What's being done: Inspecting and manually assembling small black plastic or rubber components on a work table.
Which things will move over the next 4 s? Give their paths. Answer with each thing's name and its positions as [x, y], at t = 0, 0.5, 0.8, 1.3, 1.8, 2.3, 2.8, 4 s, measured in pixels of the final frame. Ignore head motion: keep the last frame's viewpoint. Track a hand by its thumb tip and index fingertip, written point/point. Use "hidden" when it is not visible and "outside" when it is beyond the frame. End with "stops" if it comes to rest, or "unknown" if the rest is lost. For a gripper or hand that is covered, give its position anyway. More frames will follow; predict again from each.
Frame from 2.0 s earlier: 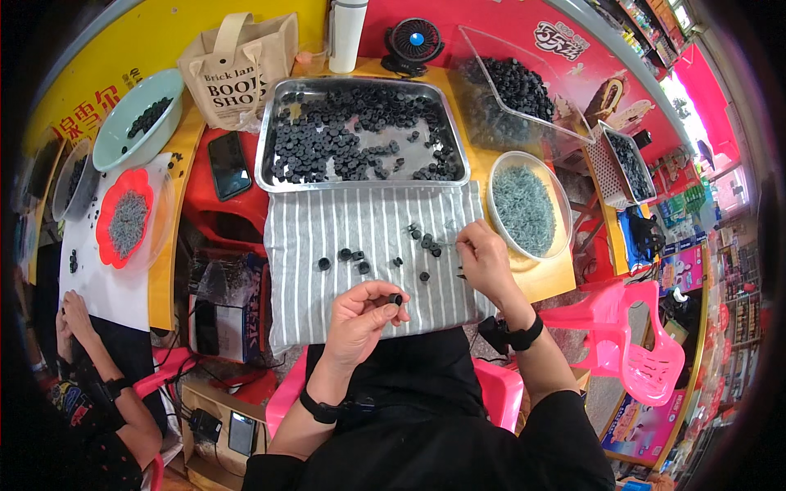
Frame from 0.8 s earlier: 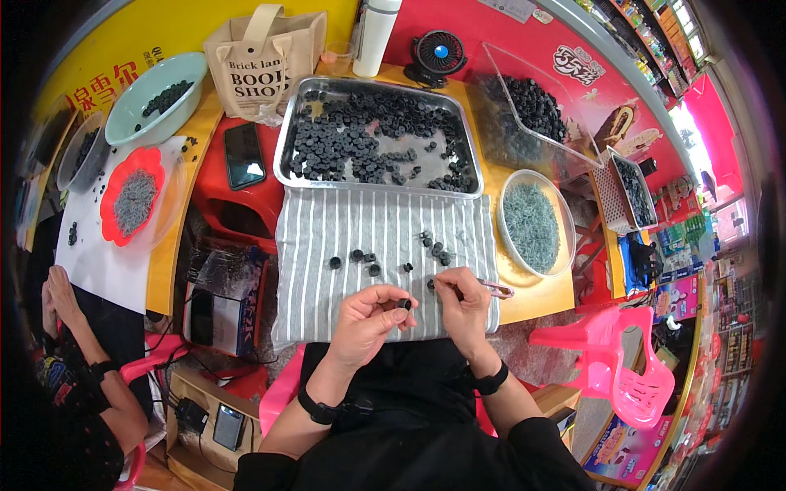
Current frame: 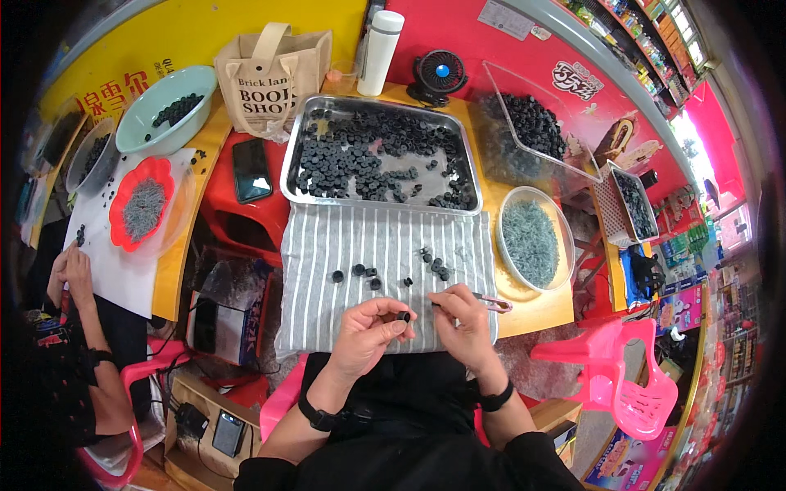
small black plastic insert: [435, 303] [437, 307] [437, 307] [407, 313] stops
left hand: [400, 322]/[406, 305] [392, 317]/[400, 299] [390, 314]/[399, 297] [385, 311]/[396, 298] [387, 309]/[398, 298] [386, 309]/[397, 297] [389, 311]/[398, 302] [407, 326]/[409, 305]
right hand: [439, 311]/[431, 299] [442, 313]/[447, 302] [437, 314]/[440, 307] [408, 320]/[416, 312] [404, 319]/[411, 309] [406, 319]/[413, 310] [400, 321]/[413, 314] [411, 318]/[412, 308]

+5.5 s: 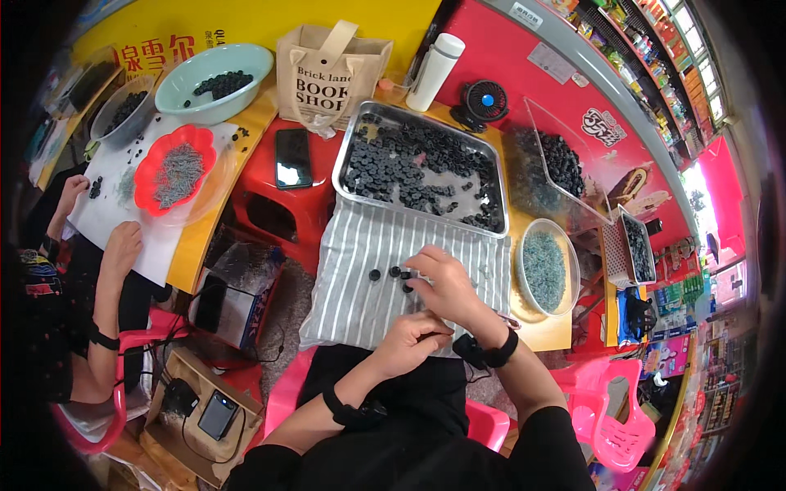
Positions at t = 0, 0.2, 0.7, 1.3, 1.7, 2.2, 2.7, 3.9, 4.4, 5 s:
black round plastic cap: [407, 275] [422, 273] [438, 327] [437, 323] [437, 324] [435, 323] [440, 324] [433, 318] stops
left hand: [442, 337]/[451, 333] [442, 334]/[450, 331] [429, 325]/[439, 316] [427, 324]/[437, 316] [426, 325]/[435, 317] [425, 324]/[434, 315] [432, 325]/[438, 318] [425, 320]/[434, 312] stops
right hand: [417, 280]/[412, 270] [425, 275]/[424, 269] [444, 331]/[446, 324] [476, 291]/[478, 288] [475, 301]/[476, 301] [442, 300]/[443, 297] [445, 318]/[445, 314] [457, 294]/[456, 293] [452, 294]/[453, 290] [443, 295]/[440, 292]

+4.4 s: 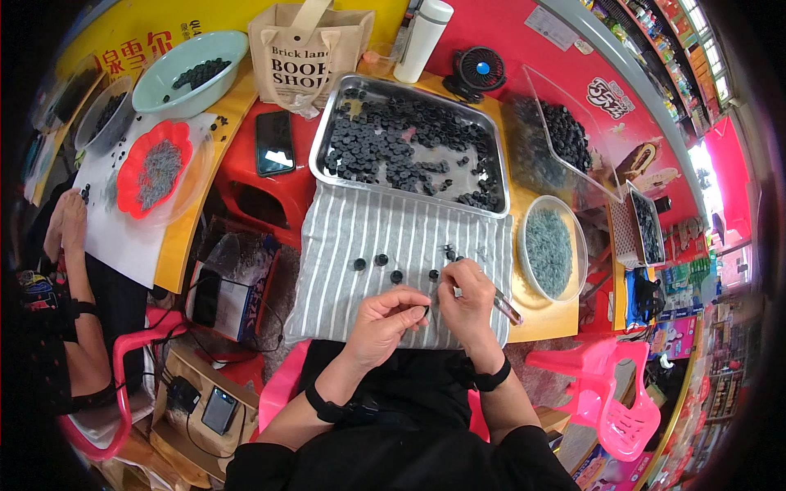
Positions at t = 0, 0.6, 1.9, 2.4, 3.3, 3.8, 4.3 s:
small black plastic insert: [434, 274] hidden [462, 315] [435, 316] [431, 318] [436, 319] [429, 316]
right hand: [448, 281]/[448, 277] [438, 282]/[434, 279] [450, 320]/[458, 312] [425, 323]/[436, 317] [420, 324]/[434, 321] [425, 324]/[437, 321] [420, 323]/[431, 320]

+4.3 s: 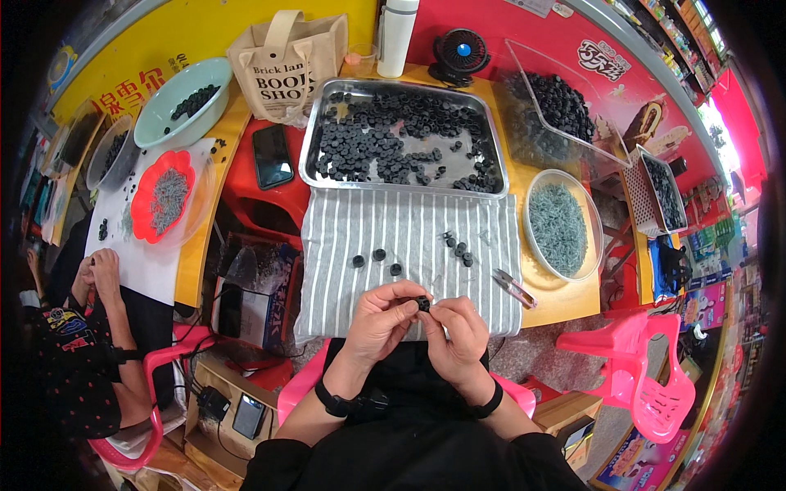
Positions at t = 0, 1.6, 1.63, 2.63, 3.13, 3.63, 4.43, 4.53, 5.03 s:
small black plastic insert: [447, 236] [447, 236] [447, 236] [447, 236] [449, 238] [457, 270] [460, 308] stops
left hand: [413, 305]/[420, 291] [422, 313]/[427, 294] [422, 313]/[427, 293] [425, 317]/[425, 280] [435, 321]/[443, 313] [434, 314]/[443, 309] [427, 304]/[429, 295] [437, 310]/[437, 300] [457, 315]/[454, 307]
right hand: [423, 314]/[432, 311] [426, 307]/[432, 308] [426, 307]/[432, 309] [489, 275]/[496, 264] [461, 244]/[459, 234] [462, 275]/[464, 268] [473, 282]/[474, 280] [472, 281]/[472, 278] [470, 311]/[468, 305]

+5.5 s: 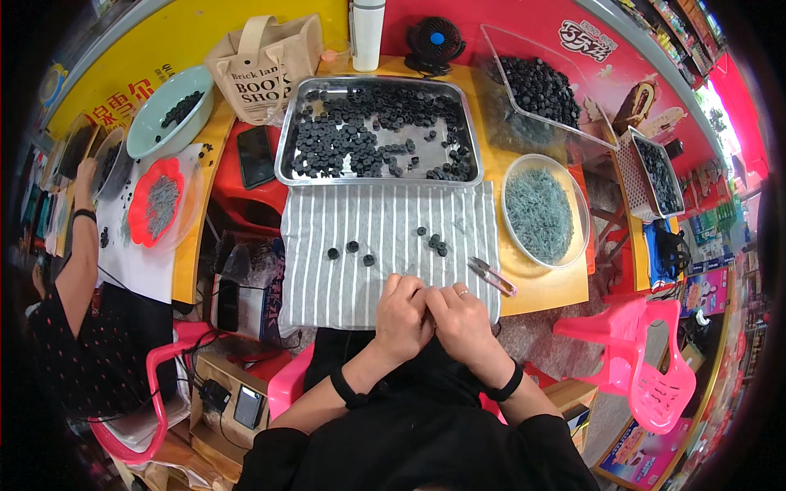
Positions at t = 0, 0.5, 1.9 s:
black round plastic cap: [368, 260] [368, 260] [395, 276]
left hand: [434, 308]/[434, 295] [440, 304]/[441, 290] [385, 283]/[393, 269]
right hand: [435, 314]/[430, 300] [457, 303]/[454, 290] [450, 295]/[446, 283]

